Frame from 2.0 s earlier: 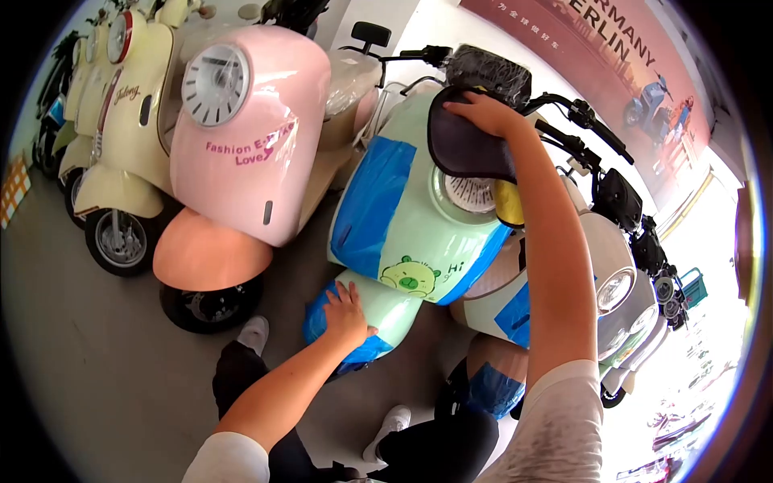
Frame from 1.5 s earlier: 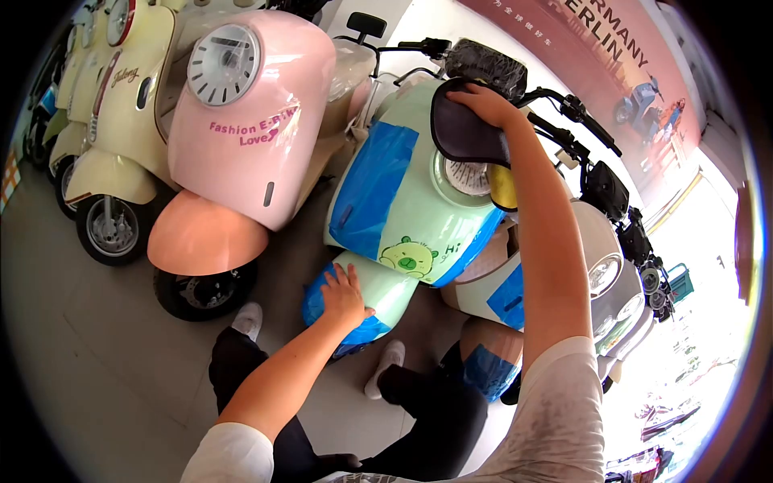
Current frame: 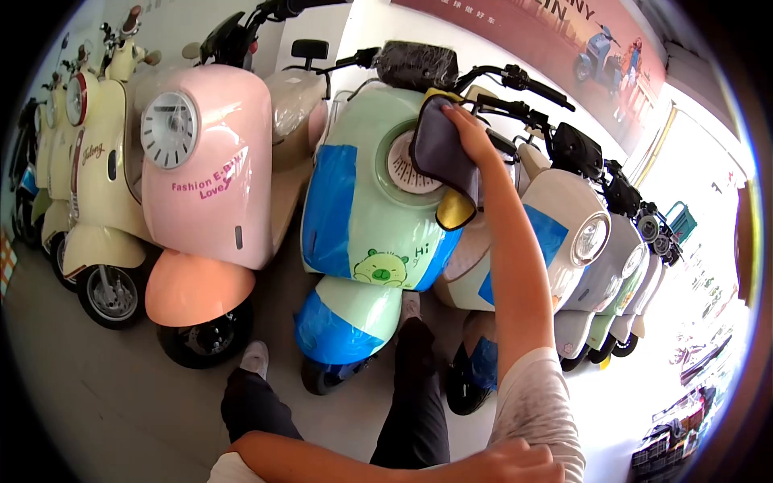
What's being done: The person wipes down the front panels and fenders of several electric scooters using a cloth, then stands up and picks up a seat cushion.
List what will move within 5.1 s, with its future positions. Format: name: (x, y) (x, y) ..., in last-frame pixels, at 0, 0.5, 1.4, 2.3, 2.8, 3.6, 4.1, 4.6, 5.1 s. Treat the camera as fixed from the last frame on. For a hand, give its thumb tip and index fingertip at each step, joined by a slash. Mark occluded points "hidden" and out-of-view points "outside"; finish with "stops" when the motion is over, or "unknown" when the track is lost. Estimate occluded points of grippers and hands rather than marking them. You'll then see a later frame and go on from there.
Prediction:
gray and yellow cleaning cloth: (446, 153) (446, 154) (461, 181) (453, 223) (433, 257) (405, 252) (355, 229) (336, 240) (375, 231)
left hand: outside outside (357, 340)/(327, 293) unknown
right hand: (446, 107)/(448, 104) (443, 109)/(442, 106) (473, 133)/(459, 139) (447, 203)/(464, 184) (423, 248)/(446, 230) (380, 274)/(389, 232) (316, 250)/(316, 197) (318, 239)/(314, 205) (382, 233)/(376, 194)

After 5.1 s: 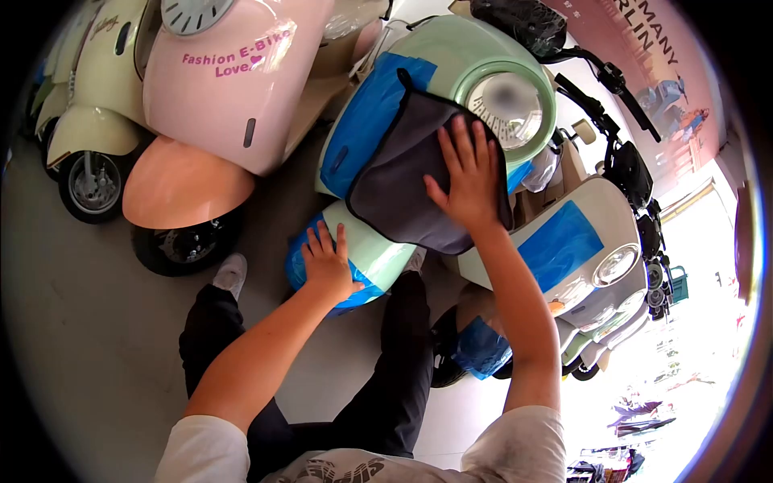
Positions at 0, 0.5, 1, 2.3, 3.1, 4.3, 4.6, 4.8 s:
gray and yellow cleaning cloth: (425, 169) (472, 124) (476, 97) (458, 147) (390, 238) (360, 279) (343, 283) (349, 280)
right hand: (431, 175)/(443, 128) (476, 86)/(498, 40) (502, 33)/(502, 31) (479, 132)/(532, 123) (397, 237)/(427, 220) (369, 293)/(388, 269) (343, 304)/(356, 271) (366, 285)/(386, 259)

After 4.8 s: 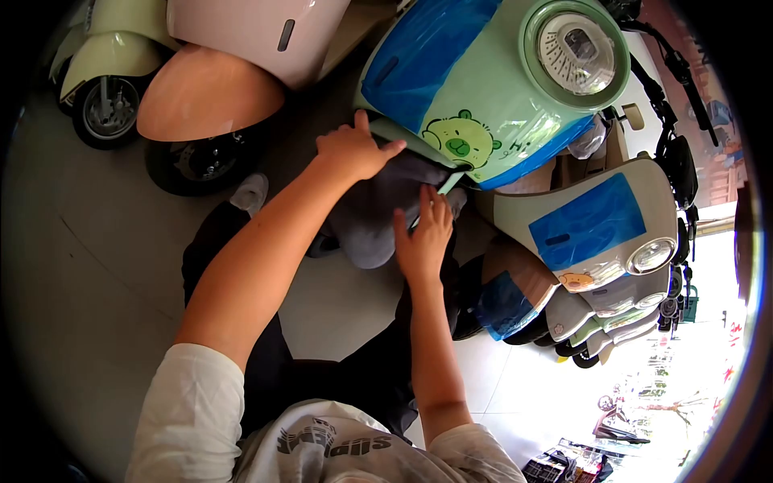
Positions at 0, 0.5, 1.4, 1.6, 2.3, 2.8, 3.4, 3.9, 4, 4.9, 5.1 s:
gray and yellow cleaning cloth: (380, 205) (381, 187) (389, 188) (393, 189) (393, 180) (391, 179) (386, 180) (387, 181) (384, 180) (380, 184) (378, 184)
left hand: (401, 146)/(355, 113) (412, 187)/(370, 125) (438, 184)/(421, 132) (446, 183)/(424, 132) (467, 169)/(447, 126) (464, 171)/(442, 125) (459, 175)/(438, 127) (454, 171)/(439, 124) (452, 170)/(437, 121) (431, 152)/(401, 110) (428, 155)/(394, 113)
right hand: (400, 213)/(425, 187) (454, 186)/(471, 173) (567, 24)/(617, 18) (569, 27)/(618, 21) (565, 20)/(615, 14) stops

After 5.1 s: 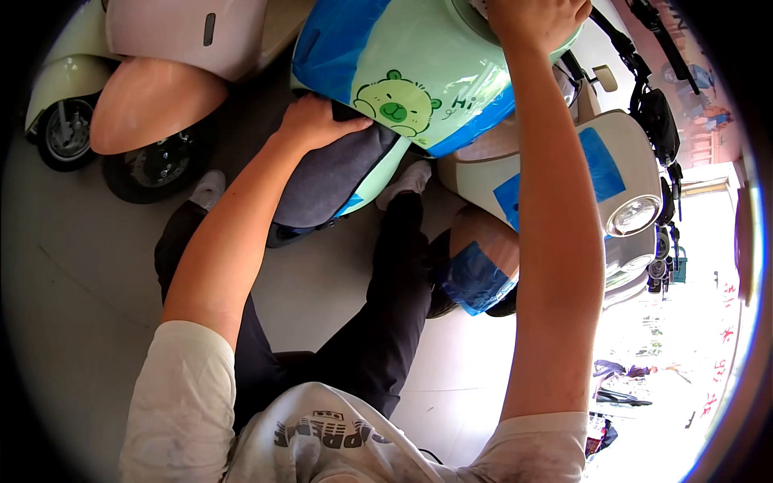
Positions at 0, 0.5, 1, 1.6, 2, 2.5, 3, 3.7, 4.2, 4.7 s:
gray and yellow cleaning cloth: (319, 163) (315, 163) (303, 172) (294, 187) (292, 191) (296, 183) (300, 166) (347, 169) (365, 180) (369, 187)
left hand: (367, 126)/(331, 88) (356, 136)/(316, 96) (337, 162)/(305, 104) (319, 192)/(283, 124) (302, 215)/(271, 145) (317, 210)/(280, 141) (318, 187)/(303, 117) (336, 174)/(337, 128) (322, 189)/(293, 120) (327, 191)/(292, 120)
right hand: outside outside outside outside outside outside (305, 223)/(326, 189) (388, 149)/(407, 152) (412, 153)/(411, 146) (407, 164)/(401, 156)

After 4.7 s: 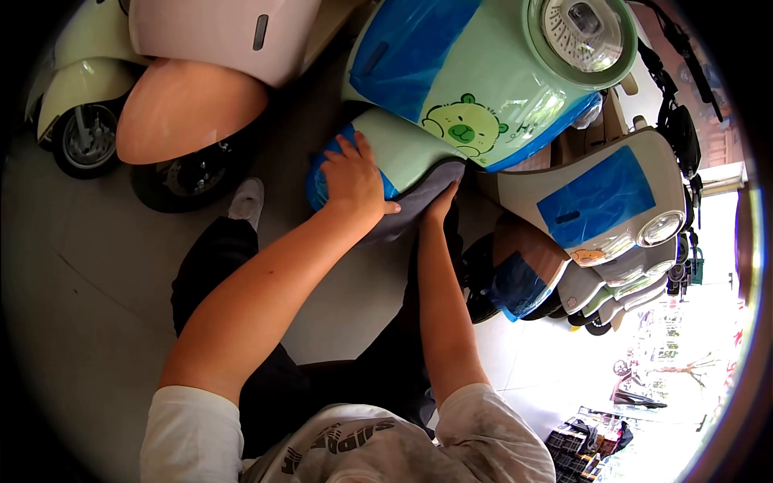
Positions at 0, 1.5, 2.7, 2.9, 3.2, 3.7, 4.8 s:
gray and yellow cleaning cloth: (418, 199) (369, 190) (390, 184) (390, 182) (386, 182) (366, 174) (351, 178)
left hand: (391, 208)/(354, 134) (329, 145)/(323, 131) (413, 139)/(367, 112) (414, 133)/(368, 113) (415, 124)/(370, 112) (395, 111)/(376, 105) (378, 155)/(339, 123)
right hand: (457, 177)/(448, 168) (399, 186)/(437, 169) (591, 2)/outside (592, 2)/(633, 1) (592, 2)/(632, 1) (591, 2)/outside (596, 6)/(639, 9)

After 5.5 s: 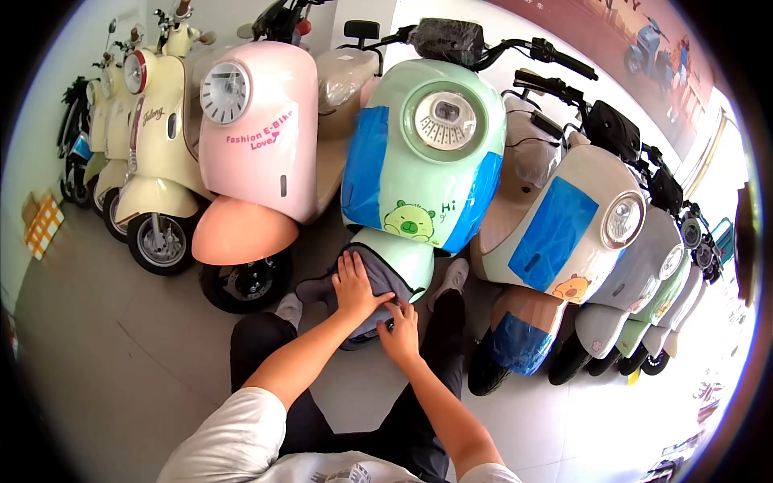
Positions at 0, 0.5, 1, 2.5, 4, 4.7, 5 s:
gray and yellow cleaning cloth: (358, 292) (356, 288) (354, 288) (358, 350) (303, 223) (316, 99) (303, 81)
left hand: (390, 295)/(353, 252) (388, 284)/(353, 242) (381, 286)/(352, 248) (350, 352)/(349, 331) (281, 290)/(268, 274) (237, 260)/(222, 239) (243, 250)/(227, 232)
right hand: (382, 320)/(389, 306) (381, 307)/(395, 287) (387, 307)/(399, 290) (369, 312)/(343, 308) (287, 235)/(293, 221) (297, 86)/(301, 86) (275, 65)/(278, 50)

